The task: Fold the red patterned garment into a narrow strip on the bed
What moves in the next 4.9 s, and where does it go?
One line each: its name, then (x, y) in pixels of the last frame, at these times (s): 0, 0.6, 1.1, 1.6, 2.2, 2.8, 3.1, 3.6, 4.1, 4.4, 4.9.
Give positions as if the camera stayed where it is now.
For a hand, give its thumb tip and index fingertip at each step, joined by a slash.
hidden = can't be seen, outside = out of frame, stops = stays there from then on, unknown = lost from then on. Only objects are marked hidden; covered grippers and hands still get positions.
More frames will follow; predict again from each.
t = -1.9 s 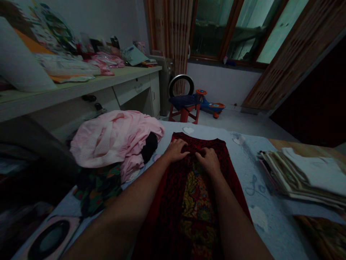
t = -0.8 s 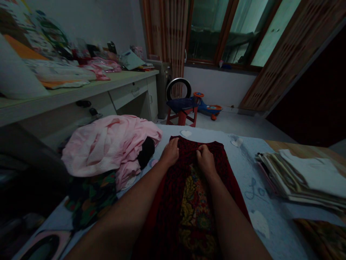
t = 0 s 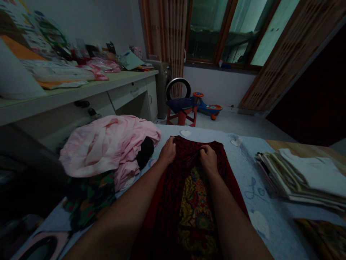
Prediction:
red patterned garment: (192, 199) (192, 199) (192, 200) (192, 200) (192, 200) (193, 200) (193, 201) (194, 202) (194, 204) stops
left hand: (174, 144)/(176, 138) (184, 152)/(181, 144) (180, 152)/(185, 144) (188, 155)/(186, 146) (188, 158)/(187, 155) (187, 154)/(185, 145) (187, 154)/(184, 145) (185, 154)/(185, 148) (185, 156)/(184, 156) (184, 166)/(184, 161) (186, 181)/(187, 169)
right hand: (203, 150)/(199, 148) (201, 150)/(199, 147) (200, 153)/(196, 156) (198, 152)/(197, 147) (203, 152)/(202, 150) (187, 167)/(189, 166) (189, 170)/(187, 166) (191, 177)/(188, 173) (193, 174)/(189, 170) (193, 172)/(190, 169) (200, 155)/(201, 155)

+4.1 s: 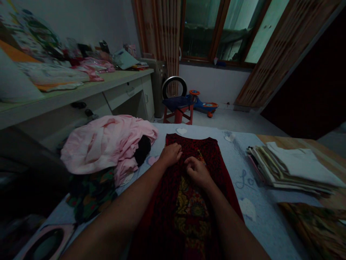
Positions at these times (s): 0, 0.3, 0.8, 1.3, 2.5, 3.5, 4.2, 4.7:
left hand: (181, 152)/(180, 152) (180, 162)/(180, 157) (182, 175)/(183, 164) (178, 176)/(182, 173) (179, 169)/(173, 155) (162, 158)/(162, 153) (164, 159)/(168, 153) (173, 166)/(167, 154)
right hand: (188, 169)/(185, 164) (189, 166)/(186, 164) (195, 150)/(196, 151) (197, 147)/(197, 147) (193, 149)/(192, 145) (168, 135)/(169, 134) (169, 137)/(169, 135) (171, 142)/(168, 137)

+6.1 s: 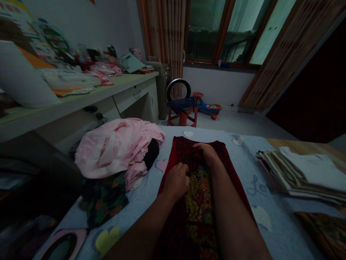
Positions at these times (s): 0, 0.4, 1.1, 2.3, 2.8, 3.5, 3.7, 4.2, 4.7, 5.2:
left hand: (183, 177)/(188, 174) (183, 174)/(185, 173) (180, 173)/(185, 169) (179, 169)/(180, 170) (180, 171)/(186, 164) (182, 170)/(183, 162) (180, 168)/(184, 162) (183, 172)/(185, 163) (183, 172)/(185, 162) (183, 171)/(186, 170)
right hand: (198, 149)/(193, 147) (194, 150)/(190, 146) (194, 146)/(193, 144) (180, 144)/(180, 145) (189, 144)/(184, 141) (188, 144)/(184, 142) (184, 144)/(182, 143) (185, 146)/(182, 145) (182, 146)/(180, 143) (188, 144)/(186, 144)

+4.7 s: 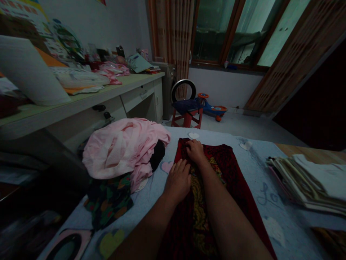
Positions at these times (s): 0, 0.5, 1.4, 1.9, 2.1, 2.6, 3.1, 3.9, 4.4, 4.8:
left hand: (189, 175)/(191, 165) (190, 175)/(192, 173) (186, 174)/(187, 175) (185, 170)/(180, 168) (185, 171)/(180, 170) (184, 169)/(183, 169) (185, 167)/(187, 162) (186, 170)/(191, 159) (185, 169)/(187, 157) (182, 169)/(186, 161)
right hand: (188, 148)/(186, 145) (194, 146)/(192, 146) (195, 149)/(194, 149) (192, 149)/(191, 148) (190, 151)/(188, 151) (190, 155)/(188, 151) (198, 162)/(193, 158) (196, 161)/(191, 160) (189, 167)/(190, 159) (192, 166)/(191, 157)

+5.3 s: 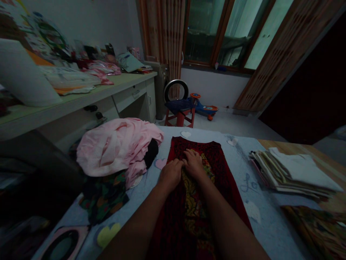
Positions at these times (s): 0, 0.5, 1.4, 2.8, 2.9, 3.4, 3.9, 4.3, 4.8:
red patterned garment: (196, 193) (196, 193) (197, 200) (201, 208) (202, 210) (200, 210) (199, 208) (199, 210) (200, 211)
left hand: (181, 168)/(184, 167) (177, 170)/(180, 164) (174, 168)/(180, 161) (180, 172)/(183, 164) (180, 185)/(184, 175) (180, 209)/(181, 197) (182, 215)/(183, 196) (183, 219)/(184, 198) (188, 219)/(191, 211)
right hand: (184, 160)/(183, 152) (179, 157)/(176, 149) (183, 191)/(179, 183) (185, 244)/(181, 216) (188, 251)/(181, 222) (192, 199)/(190, 198) (187, 184)/(188, 183) (201, 201)/(196, 193) (214, 198)/(215, 184)

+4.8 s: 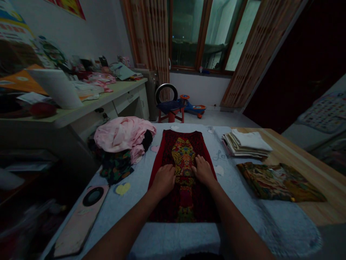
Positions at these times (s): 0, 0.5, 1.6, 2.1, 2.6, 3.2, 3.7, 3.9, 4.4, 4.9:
left hand: (175, 177)/(177, 173) (198, 193)/(202, 184) (198, 193)/(202, 183) (198, 193)/(202, 183) (185, 175)/(187, 173) (159, 169)/(160, 162) (162, 173)/(163, 164) (164, 174)/(165, 165) (162, 165)/(164, 157) (164, 179)/(166, 170)
right hand: (193, 166)/(195, 158) (197, 153)/(194, 152) (193, 150)/(192, 144) (190, 148)/(191, 142) (193, 158)/(193, 160) (171, 161)/(173, 160) (175, 160)/(175, 159) (175, 161)/(176, 159) (175, 164)/(176, 165) (174, 167)/(175, 168)

